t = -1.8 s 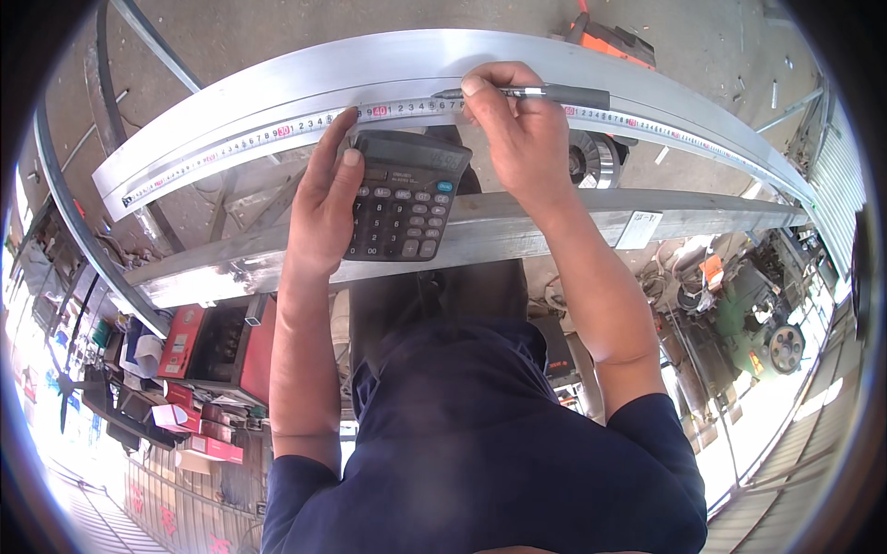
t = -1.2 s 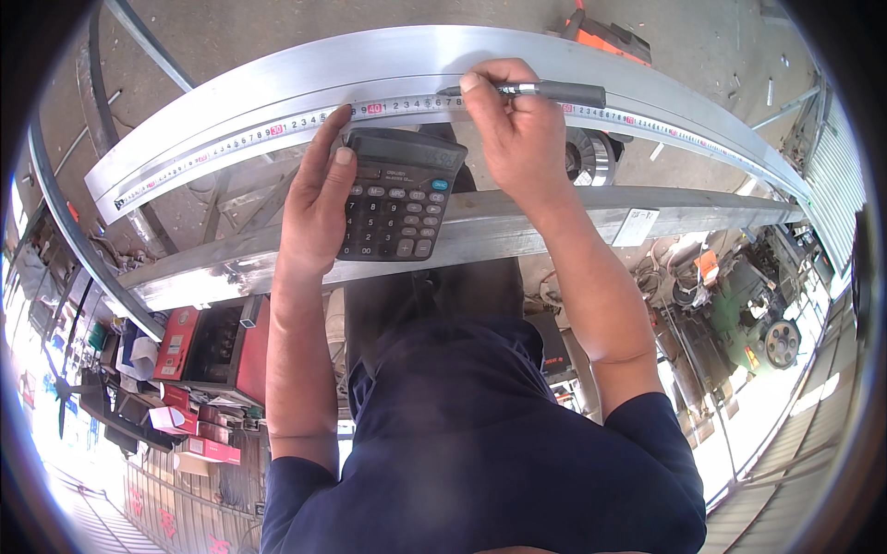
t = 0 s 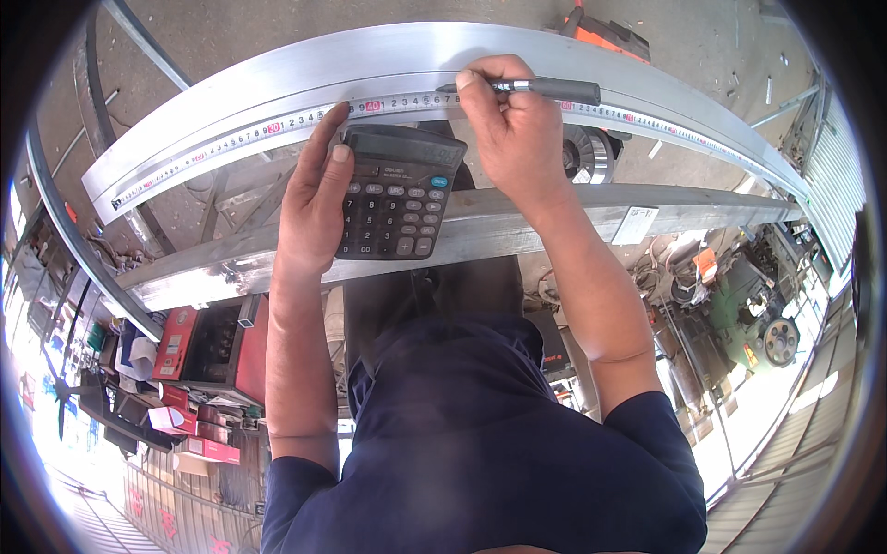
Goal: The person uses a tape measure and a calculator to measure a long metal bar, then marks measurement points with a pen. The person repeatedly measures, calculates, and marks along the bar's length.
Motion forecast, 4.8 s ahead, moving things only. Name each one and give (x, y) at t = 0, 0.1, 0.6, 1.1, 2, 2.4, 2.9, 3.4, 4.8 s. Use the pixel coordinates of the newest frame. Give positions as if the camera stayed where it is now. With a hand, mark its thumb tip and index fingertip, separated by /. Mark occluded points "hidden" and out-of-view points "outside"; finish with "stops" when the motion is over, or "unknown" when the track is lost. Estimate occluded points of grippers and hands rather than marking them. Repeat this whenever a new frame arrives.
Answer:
black desktop calculator: (395, 193) (395, 193) (393, 193) (391, 192) (388, 228) (378, 246) (385, 263) (489, 214) (484, 191)
black marker pen: (520, 87) (519, 87) (519, 88) (533, 78) (501, 283) (491, 309) (536, 324) (652, 189) (606, 99)
right hand: (460, 81)/(467, 89) (461, 81)/(467, 90) (461, 80)/(468, 89) (482, 70)/(475, 80) (449, 292)/(468, 249) (442, 311)/(460, 272) (508, 311)/(521, 277) (630, 175)/(610, 148) (563, 89)/(557, 102)

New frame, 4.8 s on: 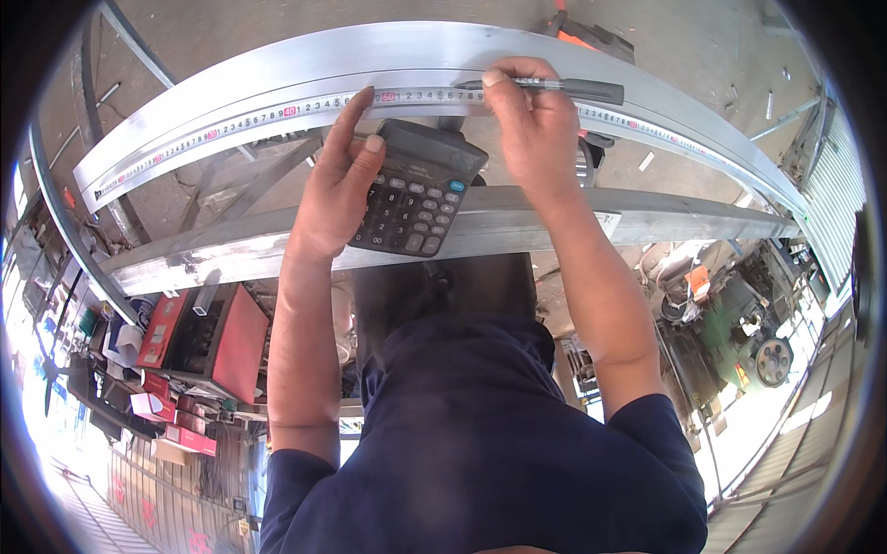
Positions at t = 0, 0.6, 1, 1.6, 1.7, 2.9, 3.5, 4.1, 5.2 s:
black desktop calculator: (413, 190) (400, 189) (400, 190) (401, 190) (401, 190) (402, 191) (400, 193) (407, 210) (454, 195)
black marker pen: (541, 86) (526, 81) (515, 78) (512, 77) (512, 77) (510, 76) (552, 106) (510, 254) (604, 128)
left hand: (375, 142)/(366, 100) (359, 142)/(352, 102) (357, 142)/(353, 101) (357, 141)/(353, 102) (357, 140)/(354, 102) (358, 140)/(354, 102) (346, 145)/(353, 110) (339, 171)/(375, 158) (418, 145)/(405, 103)
right hand: (487, 78)/(487, 94) (473, 74)/(475, 92) (456, 75)/(465, 81) (453, 76)/(463, 81) (453, 77)/(463, 82) (451, 76)/(462, 81) (496, 87)/(493, 77) (461, 265)/(478, 223) (569, 111)/(553, 106)

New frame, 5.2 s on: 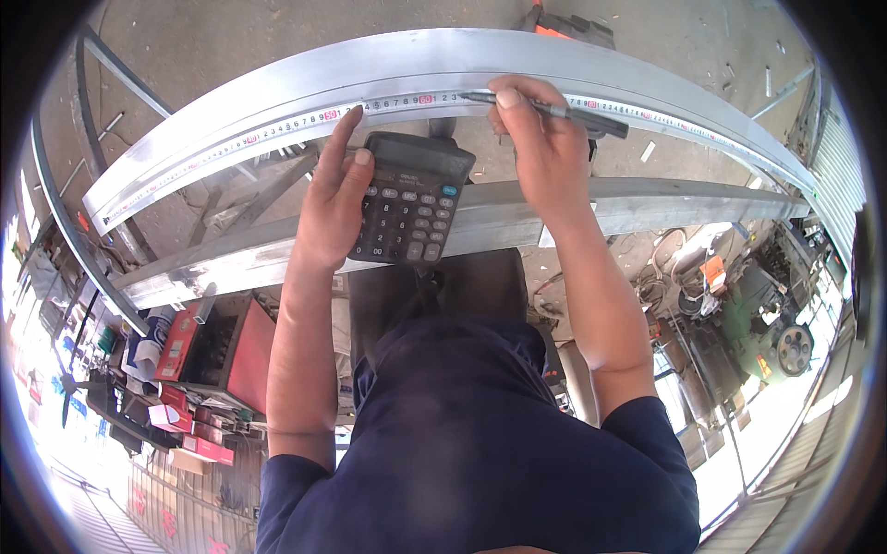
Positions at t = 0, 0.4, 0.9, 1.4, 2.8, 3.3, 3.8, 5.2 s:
black desktop calculator: (407, 198) (407, 192) (407, 191) (406, 191) (406, 192) (406, 192) (405, 193) (434, 190)
black marker pen: (546, 109) (515, 84) (519, 80) (514, 80) (511, 81) (514, 79) (547, 99) (600, 190)
left hand: (364, 155)/(356, 116) (365, 147)/(355, 111) (363, 145)/(355, 109) (362, 145)/(355, 109) (362, 145)/(359, 113) (362, 144)/(360, 112) (359, 146)/(356, 112) (372, 146)/(404, 140)
right hand: (501, 98)/(490, 97) (461, 83)/(463, 84) (465, 78)/(471, 84) (460, 79)/(467, 89) (458, 80)/(465, 88) (460, 77)/(468, 85) (493, 82)/(489, 74) (585, 172)/(562, 150)

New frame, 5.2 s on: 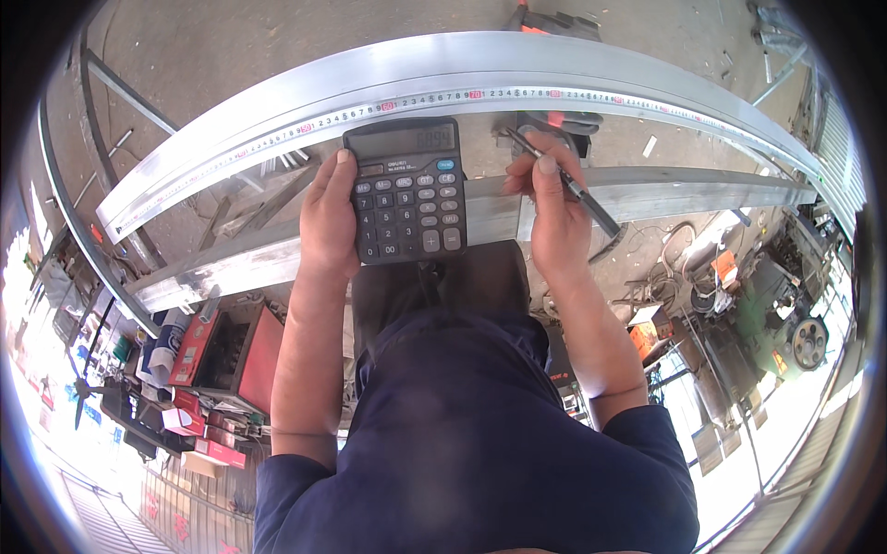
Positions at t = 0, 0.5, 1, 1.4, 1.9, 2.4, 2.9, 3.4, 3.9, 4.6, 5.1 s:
black desktop calculator: (406, 190) (422, 179) (417, 184) (416, 181) stops
black marker pen: (564, 177) (580, 157) (561, 105) (537, 83) (535, 83) (535, 81) stops
left hand: (344, 153)/(377, 146) (362, 139)/(392, 130) (365, 143)/(368, 117) (364, 141)/(369, 114) (360, 138)/(366, 113) (358, 139)/(366, 115) stops
right hand: (544, 160)/(525, 141) (558, 137)/(536, 125) (521, 92)/(513, 86) (489, 77)/(486, 81) (489, 77)/(488, 84) (488, 78)/(490, 87) (489, 76)/(490, 83) stops

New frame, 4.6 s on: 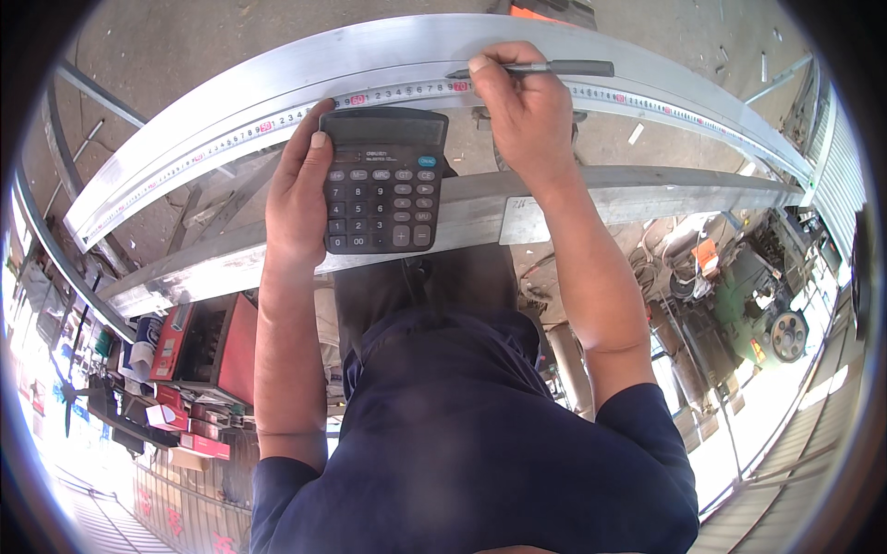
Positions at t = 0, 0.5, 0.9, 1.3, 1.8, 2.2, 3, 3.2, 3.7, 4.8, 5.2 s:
black desktop calculator: (383, 180) (382, 180) (381, 180) (381, 181) (382, 180) (382, 180) (381, 180) (381, 179) (387, 206) (395, 353) (462, 304)
black marker pen: (532, 68) (531, 68) (531, 69) (529, 68) (526, 69) (525, 68) (533, 68) (540, 64) (572, 76) (516, 380) (622, 312)
left hand: (318, 133)/(333, 107) (317, 135)/(331, 107) (319, 131)/(336, 107) (319, 130)/(336, 108) (318, 134)/(331, 107) (317, 134)/(330, 107) (316, 134)/(330, 107) (316, 135)/(331, 107) (315, 168)/(345, 146) (326, 348)/(355, 321) (401, 288)/(415, 242)
right hand: (474, 63)/(480, 68) (475, 64)/(477, 69) (474, 64)/(477, 70) (472, 64)/(475, 72) (471, 67)/(475, 72) (469, 64)/(475, 70) (477, 63)/(481, 68) (488, 58)/(486, 63) (515, 60)/(504, 60) (491, 370)/(495, 352) (608, 307)/(598, 271)

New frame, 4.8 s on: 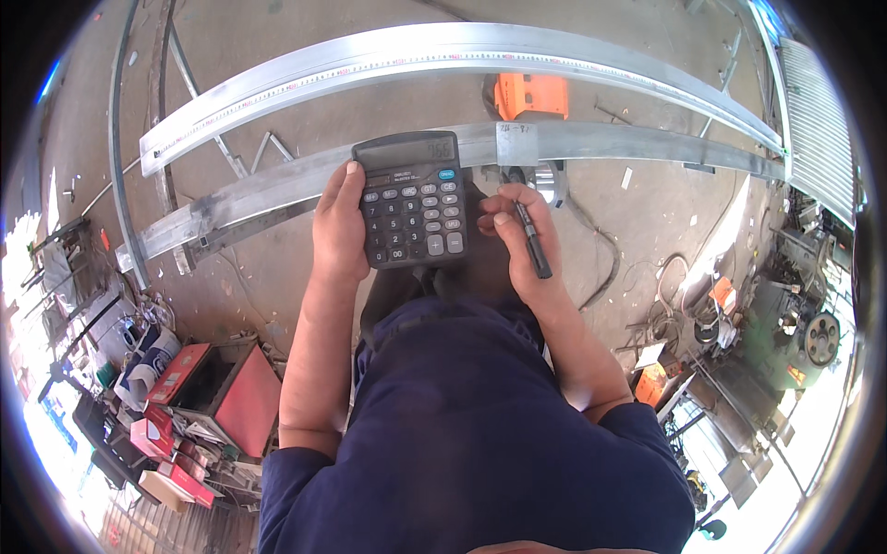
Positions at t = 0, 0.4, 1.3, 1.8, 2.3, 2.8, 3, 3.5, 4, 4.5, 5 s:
black desktop calculator: (412, 199) (468, 154) (465, 120) (464, 118) (465, 117) (465, 119) (464, 119) (468, 116) (478, 119) stops
black marker pen: (531, 231) (599, 145) (535, 43) (531, 43) (529, 43) (529, 44) (530, 43) (566, 61) (549, 126) (554, 125) (568, 123)
left hand: (355, 165)/(382, 158) (421, 109)/(432, 105) (443, 84)/(424, 74) (440, 88)/(423, 75) (441, 86)/(423, 75) (439, 87)/(421, 76) (439, 87)/(422, 77) (431, 81)/(439, 82) (436, 89)/(454, 94) (441, 88)/(458, 93) (444, 87)/(459, 93)
right hand: (503, 217)/(502, 191) (580, 131)/(564, 117) (506, 44)/(508, 48) (501, 45)/(507, 49) (499, 45)/(505, 50) (498, 47)/(505, 51) (500, 44)/(506, 49) (535, 55)/(533, 52) (518, 133)/(526, 115) (527, 134)/(534, 112) (542, 122)/(543, 102)

